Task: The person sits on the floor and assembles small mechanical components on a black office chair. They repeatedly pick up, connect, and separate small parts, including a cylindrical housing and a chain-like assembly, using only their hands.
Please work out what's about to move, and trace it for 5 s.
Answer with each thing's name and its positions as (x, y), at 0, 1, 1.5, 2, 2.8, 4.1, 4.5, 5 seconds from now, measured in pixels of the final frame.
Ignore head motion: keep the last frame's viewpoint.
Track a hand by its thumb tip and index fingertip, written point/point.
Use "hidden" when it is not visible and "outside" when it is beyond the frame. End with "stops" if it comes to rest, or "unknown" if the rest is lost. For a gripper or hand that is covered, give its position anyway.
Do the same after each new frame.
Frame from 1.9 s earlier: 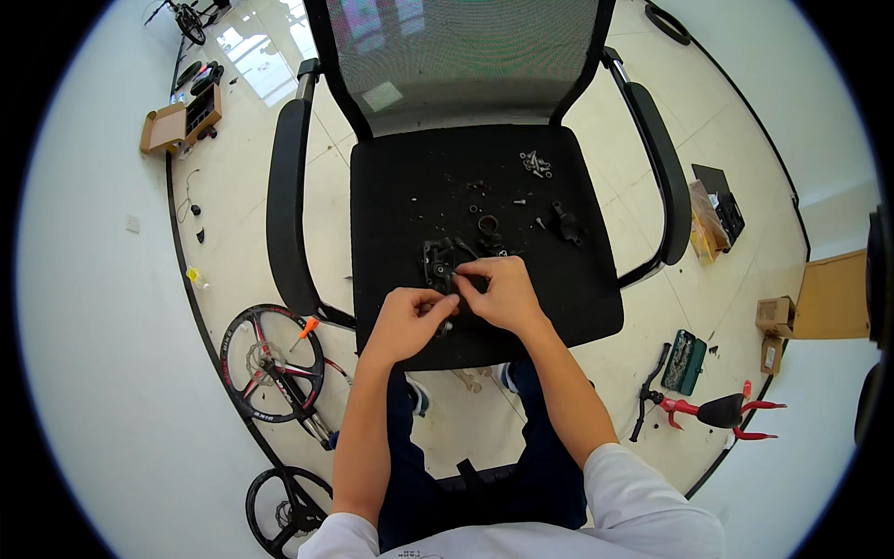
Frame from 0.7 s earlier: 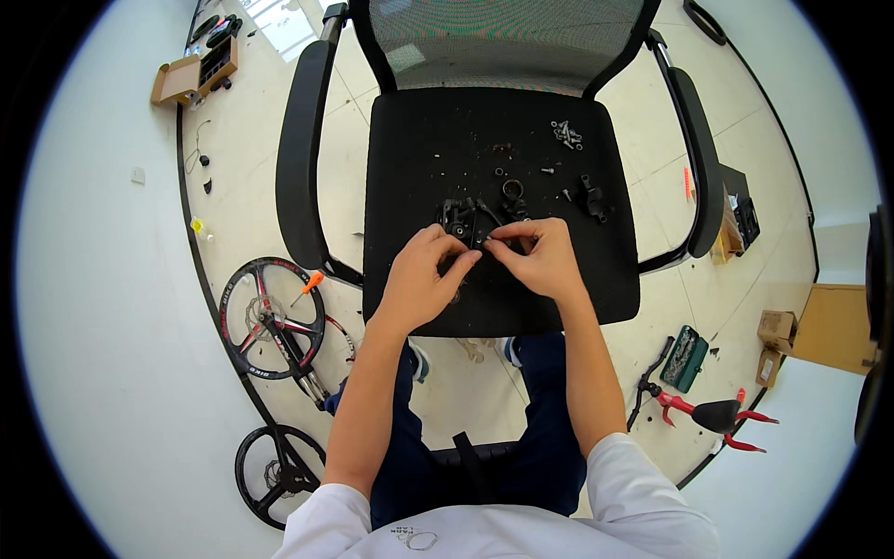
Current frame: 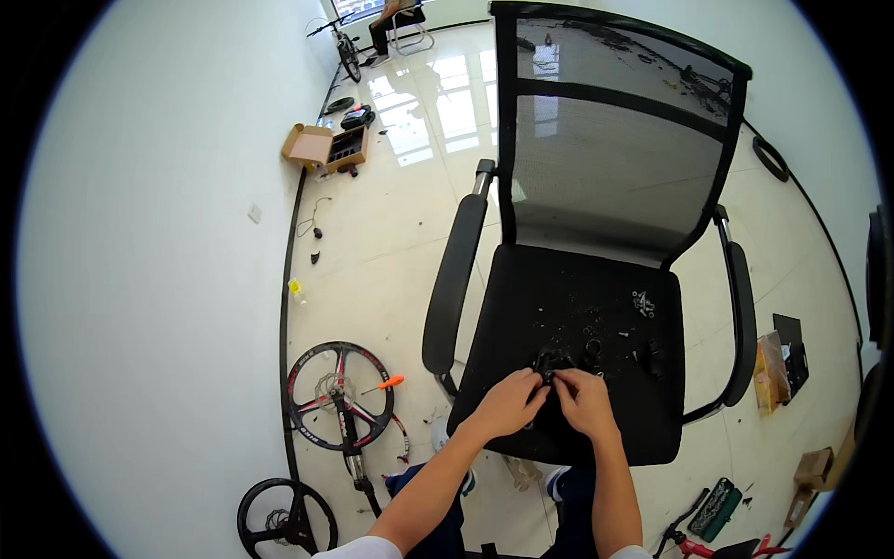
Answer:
silver bolt with washers: hidden hidden hidden (552, 378) (561, 375) (572, 368) (625, 333) (631, 320)
left hand: (548, 387)/(537, 389) (554, 388)/(544, 392) (547, 391)/(537, 393) (535, 383)/(531, 386) (544, 380)/(541, 382) (542, 374)/(545, 382) (543, 372)/(543, 377) (539, 359)/(540, 363)
right hand: (561, 379)/(557, 370) (562, 389)/(565, 383) (560, 392)/(562, 387) (548, 389)/(547, 390) (555, 376)/(563, 373) (570, 368)/(574, 365) (624, 338)/(627, 334) (578, 363)/(572, 375)

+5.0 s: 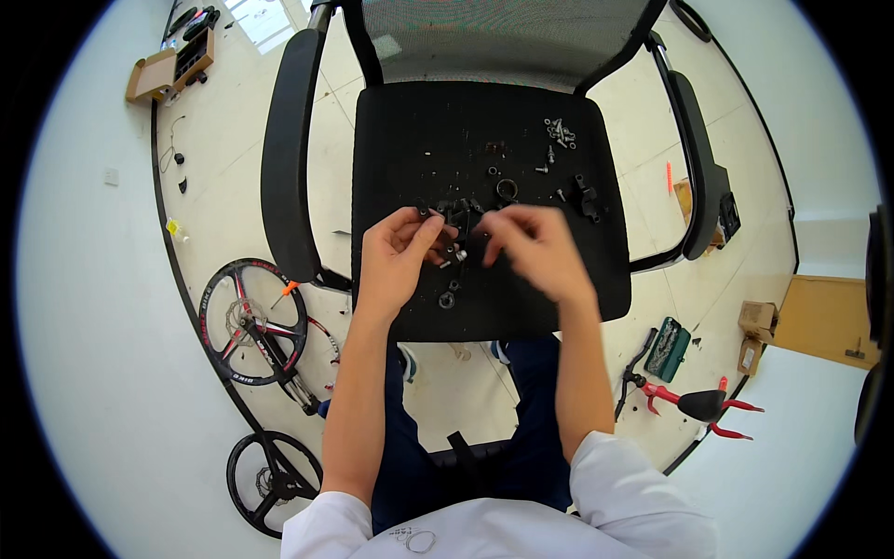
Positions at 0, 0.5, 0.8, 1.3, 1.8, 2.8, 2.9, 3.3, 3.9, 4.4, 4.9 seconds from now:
black brake caliper arm: (444, 232) (442, 249) (455, 245) (484, 242) (449, 226) (459, 235) (460, 234) (456, 235) (463, 228) (471, 239) (460, 235)
black L-shaped hex key: hidden hidden (491, 221) (508, 215) (484, 235) hidden hidden hidden (497, 271) (508, 289) (497, 286)
left hand: (439, 221)/(442, 226) (435, 223)/(430, 211) (451, 226)/(444, 220) (483, 252)/(472, 286) (439, 231)/(438, 224) (447, 243)/(447, 236) (448, 242)/(447, 235) (444, 243)/(442, 236) (449, 242)/(449, 236) (455, 248)/(455, 240) (444, 246)/(444, 239)
right hand: (492, 216)/(488, 232) (454, 252)/(466, 264) (476, 252)/(484, 262) (505, 219)/(509, 224) (473, 236)/(460, 226) (479, 244)/(478, 241) (479, 243)/(478, 240) (473, 244)/(469, 241) (475, 236)/(475, 244) (479, 252)/(481, 253) (479, 249)/(469, 254)

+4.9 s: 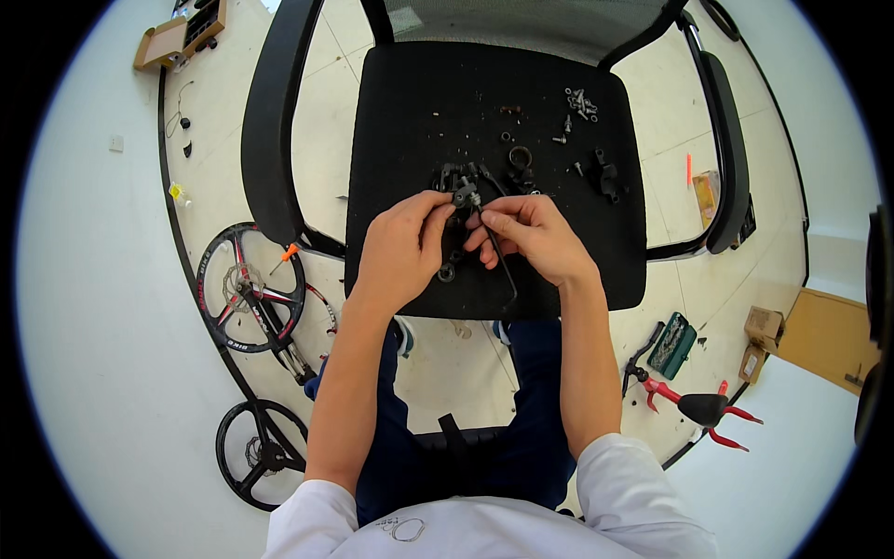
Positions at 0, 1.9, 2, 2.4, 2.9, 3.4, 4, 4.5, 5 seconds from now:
black brake caliper arm: (462, 201) (481, 215) (481, 215) (484, 220) (493, 221) (482, 200) (483, 199) (495, 210) (473, 189)
black L-shaped hex key: (500, 260) (534, 217) (534, 217) (533, 220) (540, 219) (540, 209) (542, 205) (537, 199) (506, 183)
left hand: (444, 211)/(446, 204) (470, 223)/(469, 219) (470, 223)/(469, 220) (474, 229)/(473, 228) (480, 229)/(479, 230) (471, 214)/(473, 213) (471, 215)/(472, 213) (484, 224)/(485, 216) (463, 205)/(464, 196)
right hand: (483, 218)/(471, 223) (576, 161)/(565, 157) (575, 160)/(565, 157) (572, 159)/(561, 156) (587, 156)/(573, 150) (590, 163)/(578, 156) (591, 161)/(579, 158) (583, 156)/(572, 149) (491, 186)/(482, 198)

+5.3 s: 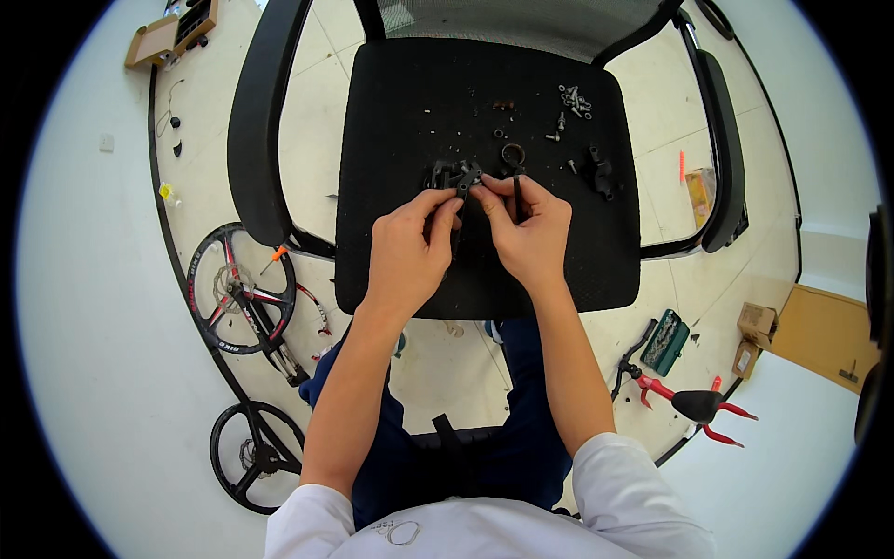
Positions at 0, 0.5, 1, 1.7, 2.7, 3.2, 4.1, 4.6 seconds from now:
left hand: (453, 201)/(454, 192) (456, 210)/(458, 159) (452, 203)/(447, 148) (454, 204)/(448, 153) (453, 207)/(456, 170) stops

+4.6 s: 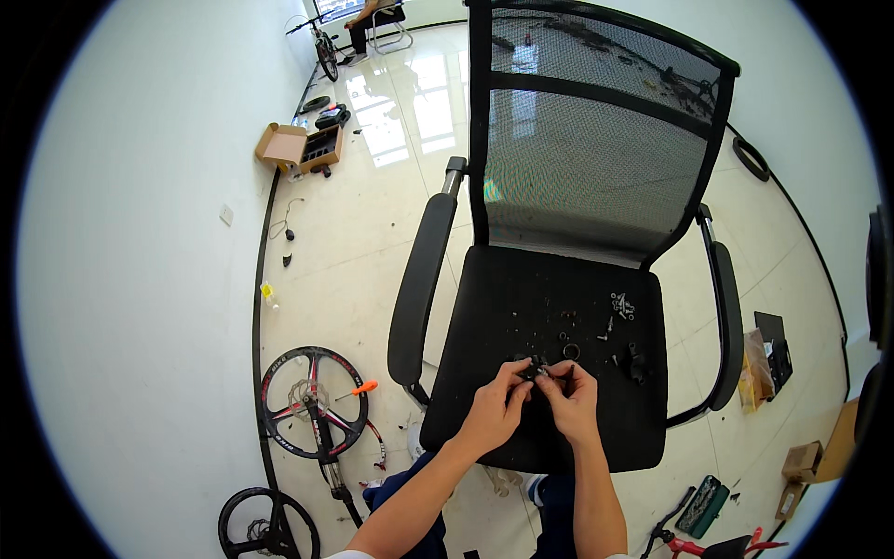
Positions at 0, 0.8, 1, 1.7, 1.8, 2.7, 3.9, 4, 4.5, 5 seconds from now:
black L-shaped hex key: (567, 380) (558, 374) (562, 380) (567, 380) (564, 381) (574, 380) (573, 378) (566, 374) (554, 421) (540, 465)

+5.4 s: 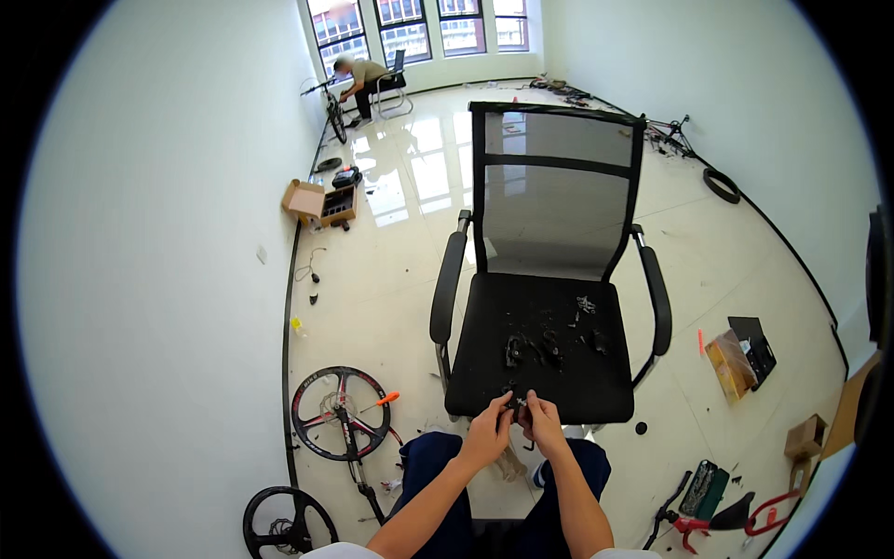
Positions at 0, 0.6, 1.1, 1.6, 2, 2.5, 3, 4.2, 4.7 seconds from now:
black brake caliper arm: (514, 402) (474, 489) (514, 527) (504, 536) (489, 538) (492, 549) (485, 556) (529, 412) (534, 364)
black L-shaped hex key: (529, 435) hidden hidden (556, 527) hidden hidden hidden (562, 409) (559, 369)
left hand: (509, 412)/(507, 391) (476, 504)/(474, 481) (506, 547)/(513, 530) (488, 550)/(493, 558) (481, 537)/(503, 515) outside/(501, 547) outside (532, 417)/(531, 409) (533, 354)/(544, 352)
right hand: (529, 392)/(525, 416) (485, 488)/(494, 491) (515, 523)/(522, 523) (525, 528)/(535, 528) (496, 549)/(508, 548) (504, 547)/(516, 546) (499, 552)/(513, 548) (541, 412)/(543, 413) (551, 367)/(553, 363)

